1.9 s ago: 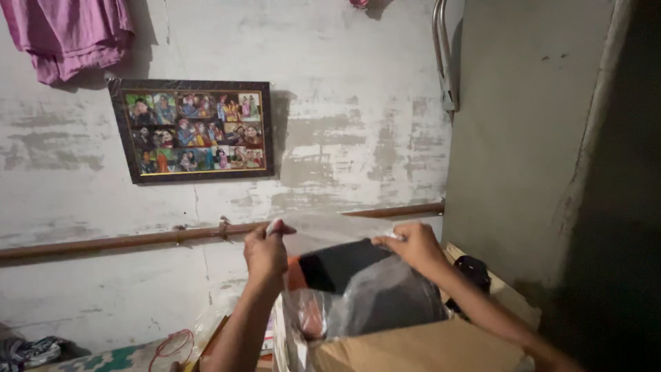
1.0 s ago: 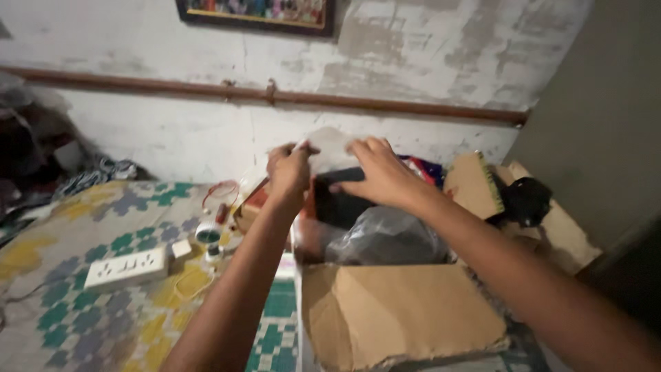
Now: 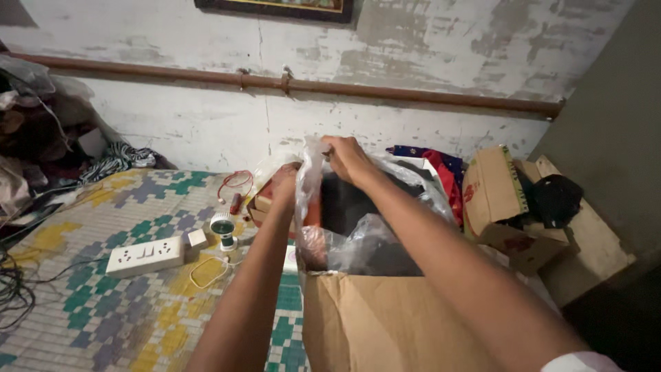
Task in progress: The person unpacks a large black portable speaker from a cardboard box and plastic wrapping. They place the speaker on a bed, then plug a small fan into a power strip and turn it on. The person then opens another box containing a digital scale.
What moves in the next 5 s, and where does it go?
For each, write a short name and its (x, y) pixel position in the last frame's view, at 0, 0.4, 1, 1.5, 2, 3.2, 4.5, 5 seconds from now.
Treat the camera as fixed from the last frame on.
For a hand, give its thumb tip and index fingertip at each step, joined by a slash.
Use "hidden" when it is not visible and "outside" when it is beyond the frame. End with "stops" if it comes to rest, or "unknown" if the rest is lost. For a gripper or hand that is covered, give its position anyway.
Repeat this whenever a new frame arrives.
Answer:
large black portable speaker: (367, 222) (367, 222) (367, 222) (367, 222) (367, 222) (422, 144) (381, 221) (395, 198)
clear plastic bag: (356, 217) (364, 230) (377, 225) (385, 223) (378, 218) (410, 126) (366, 202) (382, 182)
white and green cardboard speaker box: (387, 320) (387, 320) (387, 320) (387, 320) (387, 320) (387, 320) (370, 305) (369, 291)
left hand: (305, 168)/(305, 171) (293, 161)/(296, 172) (333, 171)/(319, 181) (324, 181)/(316, 172) (295, 204)/(284, 208) (356, 77)/(359, 81) (335, 277)/(303, 280) (348, 212)/(338, 218)
right hand: (330, 150)/(320, 147) (332, 158)/(332, 156) (336, 142)/(339, 138) (447, 236)/(442, 204) (456, 205)/(450, 199) (460, 99)/(457, 92) (384, 172)/(377, 169) (403, 155)/(406, 155)

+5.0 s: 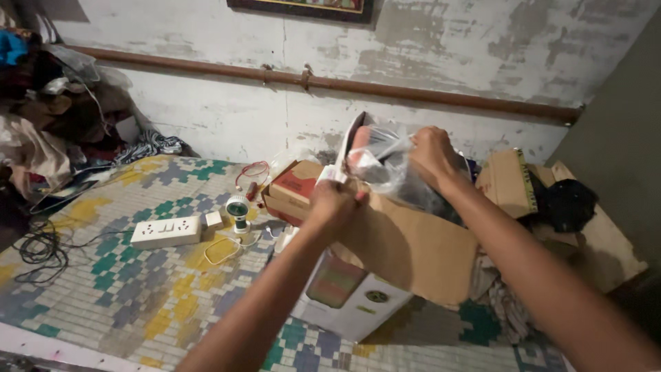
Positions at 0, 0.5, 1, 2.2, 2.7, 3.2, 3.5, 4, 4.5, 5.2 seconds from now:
large black portable speaker: (403, 178) (365, 208) (375, 185) (389, 138) (359, 168) (257, 198) (211, 237) (211, 252) (233, 256) (270, 254)
clear plastic bag: (395, 170) (349, 196) (363, 174) (384, 114) (332, 140) (227, 181) (189, 228) (202, 255) (230, 261) (243, 252)
white and green cardboard speaker box: (372, 258) (378, 270) (373, 272) (381, 243) (446, 258) (369, 244) (354, 218) (354, 236) (354, 236) (382, 248)
left hand: (360, 193)/(350, 199) (295, 138)/(286, 136) (317, 163)/(310, 159) (340, 155)/(341, 150) (325, 149)/(336, 146) (235, 212)/(252, 200) (181, 273)/(197, 256) (144, 278)/(174, 281) (264, 261)/(248, 248) (299, 249)/(274, 248)
right hand: (416, 146)/(419, 145) (362, 159)/(365, 159) (352, 155)/(378, 156) (427, 14)/(431, 12) (310, 5)/(300, 1) (191, 92)/(182, 96) (152, 175)/(144, 173) (172, 232)/(170, 232) (286, 259)/(282, 243) (496, 261)/(485, 268)

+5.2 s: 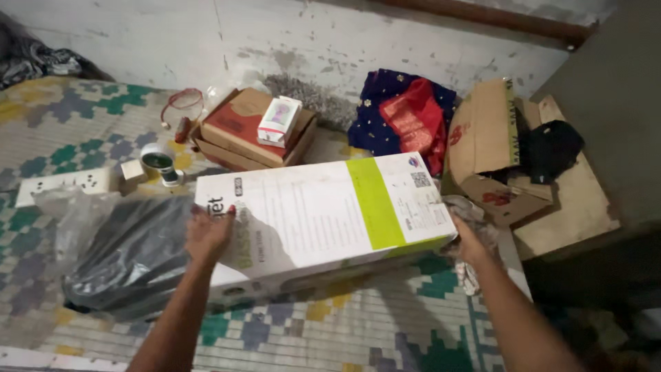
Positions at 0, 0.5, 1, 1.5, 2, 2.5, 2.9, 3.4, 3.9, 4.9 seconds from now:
large black portable speaker: (145, 256) (145, 256) (145, 256) (145, 256) (145, 256) (145, 256) (145, 256) (145, 256) (145, 256) (195, 264)
clear plastic bag: (124, 248) (124, 248) (124, 248) (124, 248) (124, 248) (124, 248) (124, 248) (124, 248) (124, 248) (211, 259)
white and green cardboard speaker box: (325, 222) (327, 217) (328, 217) (389, 182) (409, 140) (517, 118) (565, 157) (551, 232) (561, 252) (415, 270)
left hand: (231, 214)/(201, 212) (217, 214)/(198, 222) (196, 224)/(181, 221) (236, 187)/(233, 194) (252, 152)/(258, 156) (346, 178)/(354, 182) (412, 231)/(424, 240) (448, 307)/(438, 313) (425, 246)/(411, 245) (171, 243)/(185, 239)
right hand: (455, 212)/(443, 217) (436, 237)/(417, 236) (439, 226)/(419, 219) (540, 173)/(524, 163) (614, 71)/(594, 69) outside outside (579, 162)/(610, 155) (530, 209)/(581, 188) (353, 212)/(392, 212)

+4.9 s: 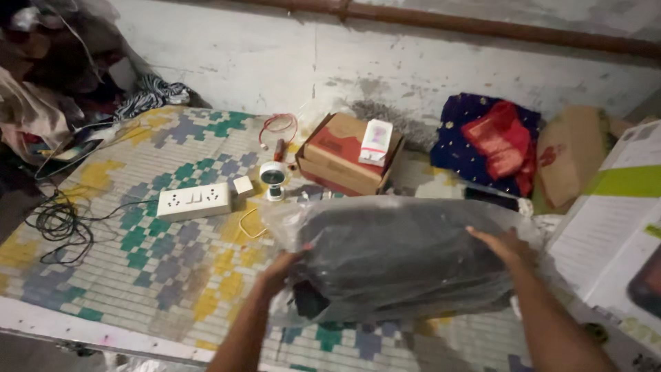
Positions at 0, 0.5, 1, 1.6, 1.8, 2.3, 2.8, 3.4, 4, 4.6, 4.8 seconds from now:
large black portable speaker: (401, 258) (338, 249) (316, 247) (316, 258) (300, 255) (306, 259) (308, 265) (320, 250) (293, 242) (313, 251) (315, 259)
clear plastic bag: (395, 258) (334, 245) (315, 248) (312, 263) (316, 258) (317, 268) (316, 272) (313, 246) (332, 244) (336, 259) (327, 266)
left hand: (309, 247)/(308, 247) (258, 231)/(242, 235) (212, 225)/(204, 220) (218, 236)/(215, 235) (233, 241)/(222, 243) (273, 250)/(259, 251) (285, 249)/(279, 245) (259, 247)/(245, 226) (249, 256)/(242, 230) (248, 254)/(239, 229) (248, 250)/(240, 226)
right hand: (471, 228)/(508, 230) (424, 251)/(445, 262) (412, 229)/(422, 244) (424, 239)/(432, 245) (380, 224)/(383, 228) (407, 241)/(433, 237) (380, 214)/(393, 208) (250, 232)/(259, 211) (274, 201)/(282, 202) (349, 206)/(359, 204) (345, 218)/(349, 218)

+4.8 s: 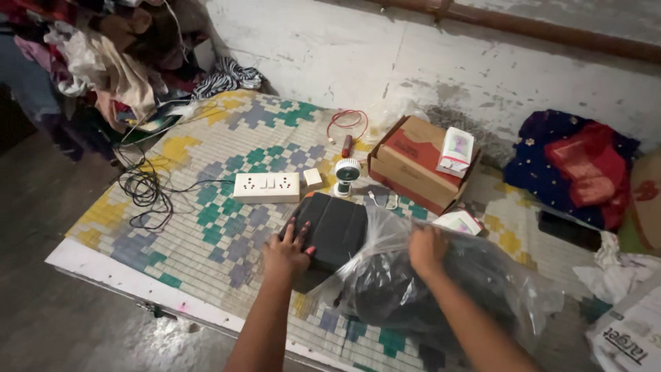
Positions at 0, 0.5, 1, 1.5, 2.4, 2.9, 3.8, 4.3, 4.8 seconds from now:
large black portable speaker: (403, 269) (401, 273) (394, 258) (394, 228) (397, 215) (375, 235) (378, 239) stops
clear plastic bag: (444, 281) (452, 289) (457, 277) (467, 249) (456, 236) (439, 250) (467, 258) (468, 264) (454, 256)
left hand: (314, 247)/(307, 221) (323, 263)/(328, 232) (328, 230)/(335, 208) (330, 237)/(329, 198) (310, 204)/(296, 203) (312, 235)/(281, 212) (315, 243)/(326, 228) (331, 256)/(324, 236) (362, 236)/(359, 200)
right hand: (413, 228)/(416, 228) (336, 290)/(336, 283) (440, 302)/(430, 290) (419, 229)/(444, 215) (478, 243)/(505, 259) (398, 242)/(407, 235) (455, 307)/(453, 291) (453, 279)/(479, 268) (473, 233)/(502, 228)

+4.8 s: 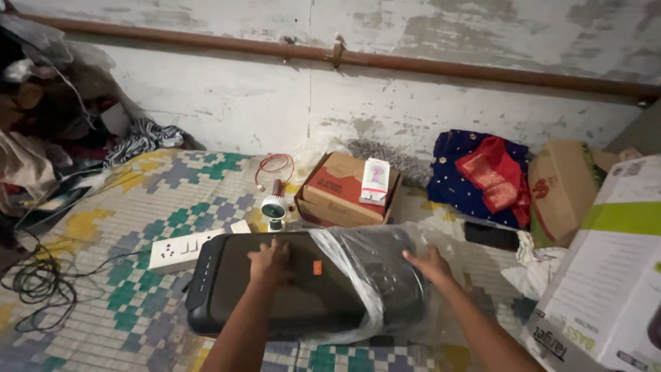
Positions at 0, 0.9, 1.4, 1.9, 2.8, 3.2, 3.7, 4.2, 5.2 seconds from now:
large black portable speaker: (308, 284) (301, 294) (305, 317) (305, 319) (301, 326) (313, 320) (317, 311) (311, 314) (296, 305)
clear plastic bag: (393, 281) (416, 289) (420, 281) (421, 231) (395, 252) (401, 247) (435, 246) (452, 294) (440, 281)
left hand: (295, 281)/(287, 245) (297, 271)/(299, 244) (300, 319)/(296, 264) (283, 359)/(276, 299) (290, 334)/(279, 296) (288, 327)/(282, 294) (282, 335)/(280, 300) (302, 289)/(272, 288) (359, 267)/(360, 224)
right hand: (404, 255)/(431, 245) (466, 248)/(468, 255) (470, 202)/(468, 198) (497, 191)/(507, 201) (383, 254)/(406, 226) (405, 233)/(411, 232) (432, 222)/(439, 218) (482, 286)/(487, 280) (468, 280)/(460, 271)

